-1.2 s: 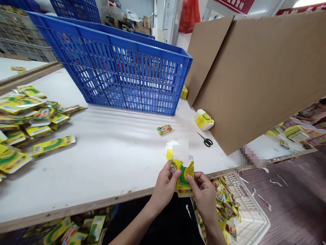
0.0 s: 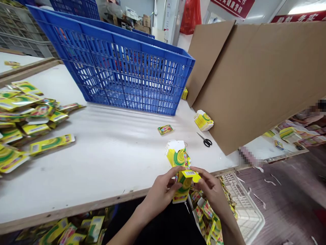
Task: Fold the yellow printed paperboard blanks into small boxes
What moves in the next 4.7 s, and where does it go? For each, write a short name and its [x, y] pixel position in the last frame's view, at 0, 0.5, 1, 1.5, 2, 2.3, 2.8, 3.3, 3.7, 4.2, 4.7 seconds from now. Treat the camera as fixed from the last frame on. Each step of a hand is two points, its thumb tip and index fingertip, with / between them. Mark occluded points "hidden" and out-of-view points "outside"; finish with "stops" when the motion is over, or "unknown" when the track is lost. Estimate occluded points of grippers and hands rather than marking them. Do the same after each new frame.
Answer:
yellow paperboard box blank: [183, 185] [188, 191] hidden hidden hidden hidden hidden hidden hidden hidden hidden
yellow paperboard box blank: [178, 157] [178, 157] [178, 159] [188, 161] [182, 168] [184, 176] [185, 176] [186, 181] [185, 177] [190, 182] hidden
left hand: [182, 184]/[186, 169] [190, 188]/[191, 168] [174, 164]/[169, 158] [182, 171]/[181, 165] [180, 175]/[184, 166] [186, 181]/[190, 171] [182, 175]/[179, 159] [186, 184]/[185, 162] [185, 178]/[188, 163] [189, 181]/[189, 166] [175, 169]/[173, 162]
right hand: [196, 180]/[189, 169] [192, 180]/[190, 168] [202, 170]/[202, 167] [194, 166]/[194, 160] [187, 174]/[192, 160] [194, 178]/[196, 169] [192, 173]/[194, 163] [197, 170]/[195, 165] [190, 172]/[190, 164] [198, 172]/[194, 168] [201, 169]/[200, 162]

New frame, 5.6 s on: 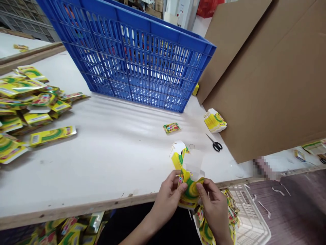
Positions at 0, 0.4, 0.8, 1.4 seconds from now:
yellow paperboard box blank: [191, 184] [194, 208] [192, 197] [200, 204]
left hand: [189, 184]/[188, 174] [193, 203]/[192, 184] [191, 193]/[192, 175] [199, 200]/[200, 180]
right hand: [197, 185]/[195, 180] [202, 187]/[199, 190] [207, 186]/[198, 179] [205, 186]/[200, 181]

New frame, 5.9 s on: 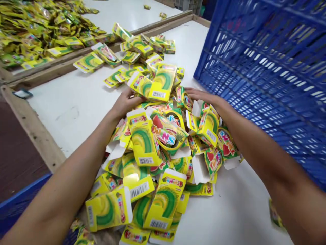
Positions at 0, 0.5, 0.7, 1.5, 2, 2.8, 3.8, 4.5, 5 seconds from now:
heap of half-folded yellow boxes: [168, 146] [167, 151] [170, 154] [174, 150] stops
small yellow printed box: [108, 210] [94, 201] [91, 200] [73, 196] [52, 223] outside outside outside outside
small yellow printed box: [143, 140] [146, 153] [149, 154] [154, 155] stops
small yellow printed box: [137, 177] [132, 186] [133, 185] [136, 176] stops
small yellow printed box: hidden [97, 178] [92, 171] [74, 171] outside hidden hidden hidden hidden
small yellow printed box: [166, 201] [161, 206] [161, 208] [155, 233] stops
left hand: [146, 96]/[147, 93] [151, 102]/[154, 99] [153, 102]/[157, 100] [154, 78]/[156, 75] [77, 162]/[85, 150] outside outside/[91, 243] outside outside

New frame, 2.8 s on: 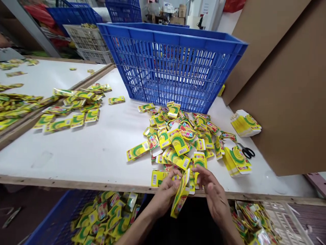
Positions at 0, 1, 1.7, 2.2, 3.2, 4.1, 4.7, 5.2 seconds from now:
small yellow printed box: [180, 193] [190, 183] [188, 185] [188, 184] [188, 182] hidden hidden hidden
small yellow printed box: [179, 142] [179, 142] [179, 142] [179, 142] [179, 142] [180, 152] [182, 178] [181, 180]
left hand: [183, 184]/[182, 179] [183, 185]/[186, 177] [187, 184]/[190, 178] [188, 181]/[190, 175] [187, 177]/[191, 177] [160, 171]/[155, 161] [178, 180]/[183, 175] [178, 181]/[182, 176]
right hand: [204, 186]/[194, 172] [196, 185]/[196, 177] [193, 184]/[190, 179] [194, 180]/[190, 177] [193, 181]/[191, 178] [180, 161]/[182, 154] [187, 180]/[183, 175] [186, 181]/[183, 177]

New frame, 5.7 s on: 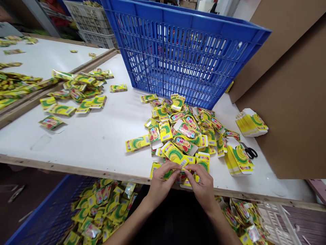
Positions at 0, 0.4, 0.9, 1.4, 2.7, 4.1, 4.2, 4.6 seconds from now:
small yellow printed box: [183, 176] [162, 178] hidden hidden hidden hidden hidden hidden
small yellow printed box: [174, 154] [174, 154] [174, 162] [172, 174] [177, 177] hidden hidden hidden
small yellow printed box: [156, 170] [156, 170] [156, 170] [156, 170] [156, 170] [172, 169] [171, 171] [171, 174]
left hand: [179, 171]/[182, 170] [158, 171]/[164, 167] [175, 171]/[172, 160] [170, 174]/[170, 166] [176, 172]/[179, 171] [164, 169]/[162, 160] [166, 176]/[164, 163] [168, 174]/[168, 169]
right hand: [187, 172]/[184, 171] [188, 168]/[187, 160] [175, 165]/[177, 161] [181, 174]/[180, 167] [182, 173]/[181, 173] [178, 172]/[181, 164] [176, 175]/[179, 165] [178, 171]/[174, 171]

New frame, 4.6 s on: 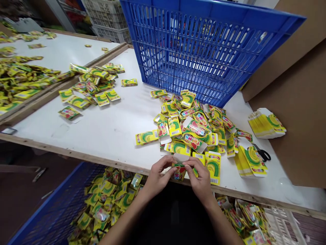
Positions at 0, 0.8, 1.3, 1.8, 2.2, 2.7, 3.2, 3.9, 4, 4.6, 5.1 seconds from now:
small yellow printed box: [180, 168] [182, 169] [157, 176] hidden hidden hidden hidden hidden hidden hidden hidden
small yellow printed box: [213, 168] [213, 168] [213, 168] [214, 170] [185, 167] [180, 166] [180, 167] [180, 167] [180, 167] [181, 168] [158, 170]
left hand: [177, 168]/[176, 163] [178, 165]/[180, 163] [153, 167]/[158, 166] [175, 174]/[177, 168] [189, 174]/[183, 159] [177, 166]/[172, 155] [176, 165]/[179, 163] [178, 166]/[182, 162] [179, 165]/[181, 162] [176, 169]/[183, 167] [152, 164]/[157, 161]
right hand: [187, 166]/[183, 166] [185, 166]/[184, 165] [199, 168]/[198, 160] [216, 165]/[222, 159] [185, 178]/[185, 160] [187, 169]/[188, 163] [187, 166]/[183, 163] [186, 168]/[183, 164] [186, 167]/[183, 164] [187, 172]/[182, 166] [192, 188]/[194, 172]

